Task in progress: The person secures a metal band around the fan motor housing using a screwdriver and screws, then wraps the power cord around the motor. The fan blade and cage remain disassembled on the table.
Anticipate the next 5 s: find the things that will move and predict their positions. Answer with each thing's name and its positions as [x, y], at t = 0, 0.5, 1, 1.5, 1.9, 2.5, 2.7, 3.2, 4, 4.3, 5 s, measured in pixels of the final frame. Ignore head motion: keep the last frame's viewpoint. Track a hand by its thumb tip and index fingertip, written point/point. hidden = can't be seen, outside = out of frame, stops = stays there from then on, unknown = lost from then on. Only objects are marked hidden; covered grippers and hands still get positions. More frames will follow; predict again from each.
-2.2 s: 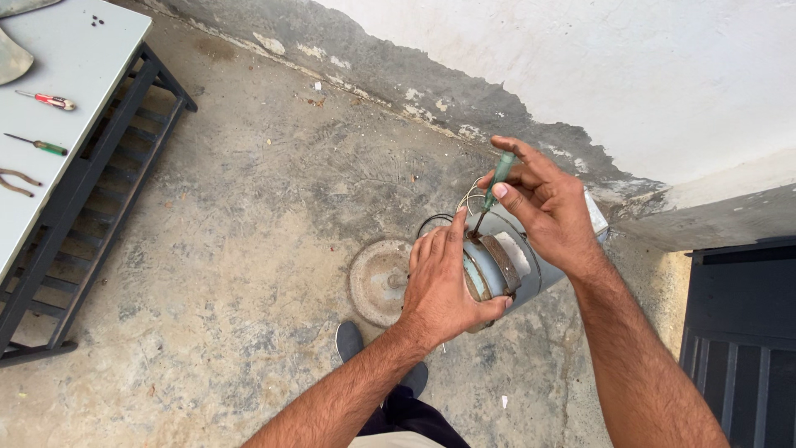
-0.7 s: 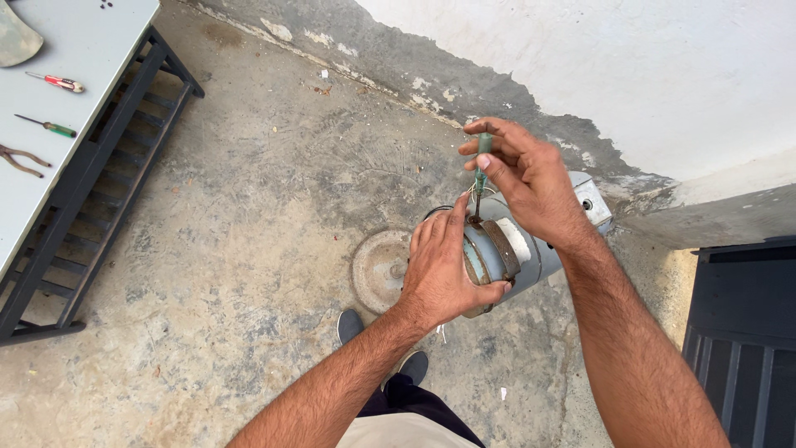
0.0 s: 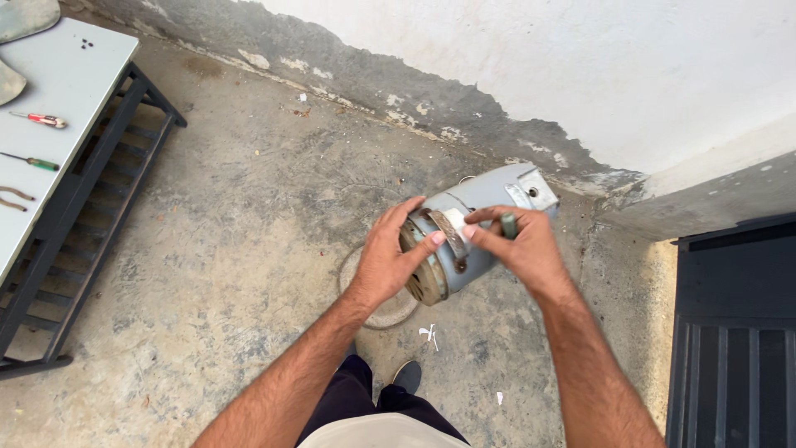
light teal-handled screwdriver: [509, 225] [522, 243] [592, 265] [594, 208] [554, 152] [492, 215] [474, 264] [347, 397] [59, 218] [4, 145] [48, 175]
grey fan motor housing on pedestal: [470, 230] [476, 228] [478, 211] stops
left hand: [443, 237]/[420, 198] [448, 241]/[416, 198] [518, 238]/[510, 209] [579, 216]/[567, 168] [543, 170]/[535, 142] [515, 228]/[492, 211] [493, 277]/[471, 264] [360, 408]/[342, 395] [19, 294]/outside outside outside
right hand: [472, 234]/[471, 223] [481, 245]/[483, 231] [599, 223]/[566, 232] [586, 174]/[545, 177] [564, 140]/[542, 143] [478, 209]/[471, 213] [466, 254]/[464, 256] [362, 340]/[357, 364] [102, 218]/[99, 219] [40, 161]/[43, 160] [80, 188]/[84, 180]

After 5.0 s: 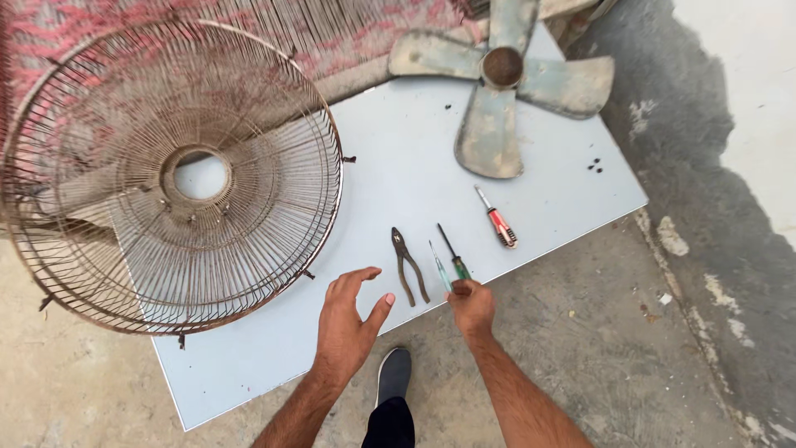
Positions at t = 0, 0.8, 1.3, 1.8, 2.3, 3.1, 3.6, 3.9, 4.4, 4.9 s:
left hand: [390, 298]/[376, 273] [442, 296]/[429, 267] outside unknown
right hand: [448, 296]/[455, 287] [511, 324]/[526, 307] outside unknown

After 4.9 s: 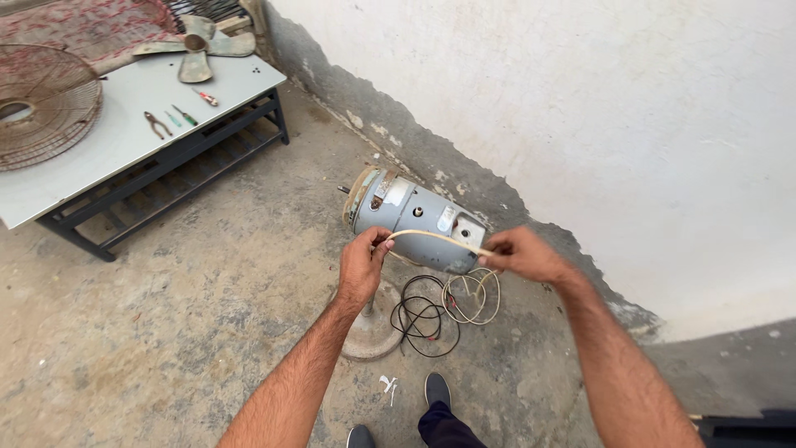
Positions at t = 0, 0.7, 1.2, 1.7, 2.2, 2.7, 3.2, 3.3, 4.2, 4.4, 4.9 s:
cream power cord: [442, 243] [391, 221] [360, 248] [344, 245] [354, 232] [395, 273] [388, 290] [396, 279] [368, 204] [364, 213] [352, 224]
left hand: [394, 242]/[392, 238] [385, 233]/[378, 229] [398, 264]/[391, 267] [419, 285]/[412, 287] [422, 295]/[412, 294] [391, 315]/[410, 296] [373, 273]/[379, 268] [368, 258]/[375, 253] [374, 211]/[369, 218] [378, 215]/[372, 218] [393, 280]/[389, 282]
right hand: [480, 261]/[479, 260] [451, 177]/[448, 171] [444, 225]/[440, 223] [448, 261]/[444, 262] [412, 308]/[415, 313] [401, 322]/[411, 325] [432, 306]/[437, 311] [454, 282]/[456, 288] [451, 160]/[453, 160] [447, 182]/[447, 183] [459, 265]/[453, 263]

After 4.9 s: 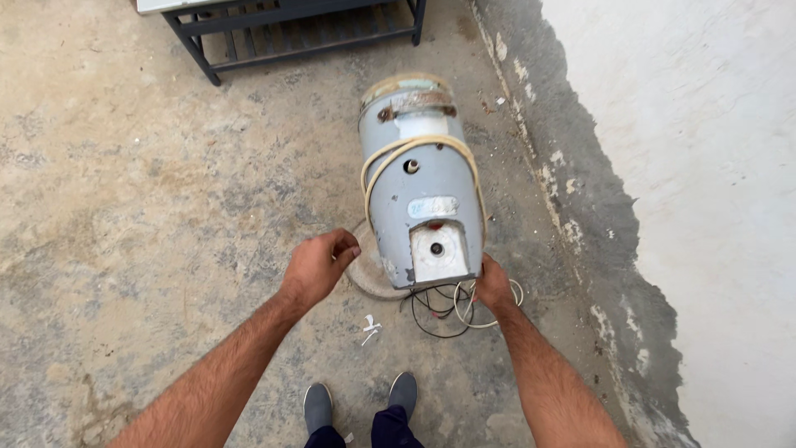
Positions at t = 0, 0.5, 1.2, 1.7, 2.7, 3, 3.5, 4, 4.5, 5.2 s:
cream power cord: [419, 142] [435, 119] [425, 125] [412, 145] [414, 140] [413, 144] [456, 130] [431, 122] [387, 124] [410, 120]
left hand: [358, 252]/[355, 250] [353, 299]/[367, 286] [350, 316]/[366, 303] [313, 247]/[327, 243] [355, 156]/[355, 164] [353, 196]/[356, 199] [352, 298]/[365, 282] [319, 299]/[335, 287] [288, 195]/[290, 201] [358, 108]/[357, 107]
right hand: [479, 264]/[477, 256] [411, 290]/[418, 285] [351, 320]/[373, 324] [423, 332]/[437, 339] [491, 201]/[485, 196] [450, 239]/[450, 227] [375, 311]/[372, 318] [330, 328]/[343, 328] [445, 275]/[453, 268] [507, 171]/[501, 176]

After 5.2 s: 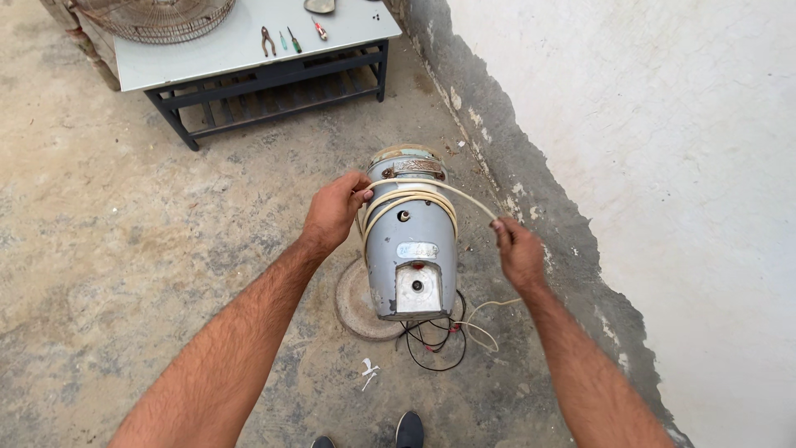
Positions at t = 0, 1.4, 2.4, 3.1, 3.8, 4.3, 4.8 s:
cream power cord: [410, 193] [416, 188] [377, 211] [411, 166] [409, 152] [432, 151] [442, 149]
left hand: [371, 191]/[369, 190] [348, 373]/[361, 360] [319, 266]/[323, 271] [363, 181]/[355, 187] [349, 158]/[353, 161] [368, 244]/[372, 242] [414, 279]/[409, 278]
right hand: [496, 224]/[491, 229] [361, 394]/[371, 384] [443, 292]/[449, 285] [459, 171]/[465, 161] [469, 185]/[469, 179] [466, 233]/[471, 229] [454, 279]/[457, 274]

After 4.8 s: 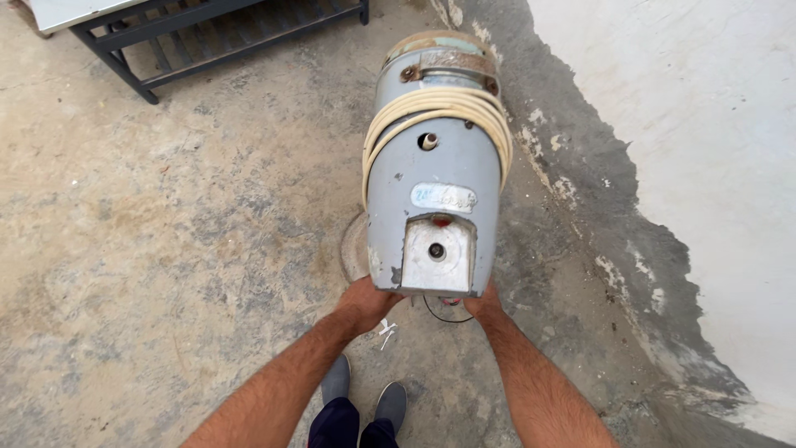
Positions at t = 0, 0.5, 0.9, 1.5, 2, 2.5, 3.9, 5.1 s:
cream power cord: [438, 105] [434, 78] [430, 77] [435, 105] [397, 144] [383, 145] [397, 123] [435, 110]
grey fan motor housing on pedestal: [435, 165] [435, 165] [435, 165] [435, 165] [435, 165] [435, 165] [354, 169] [389, 136]
left hand: [407, 294]/[400, 288] [452, 315]/[478, 304] [442, 296]/[468, 275] [391, 323]/[385, 299] [280, 285]/[285, 299] [254, 169]/[266, 186] [354, 70]/[357, 69] [376, 224]/[389, 219]
right hand: [455, 274]/[459, 265] [470, 286]/[471, 281] [468, 324]/[468, 325] [430, 329]/[444, 318] [431, 358]/[460, 335] [464, 244]/[473, 245] [439, 222]/[423, 236] [427, 252]/[407, 270]

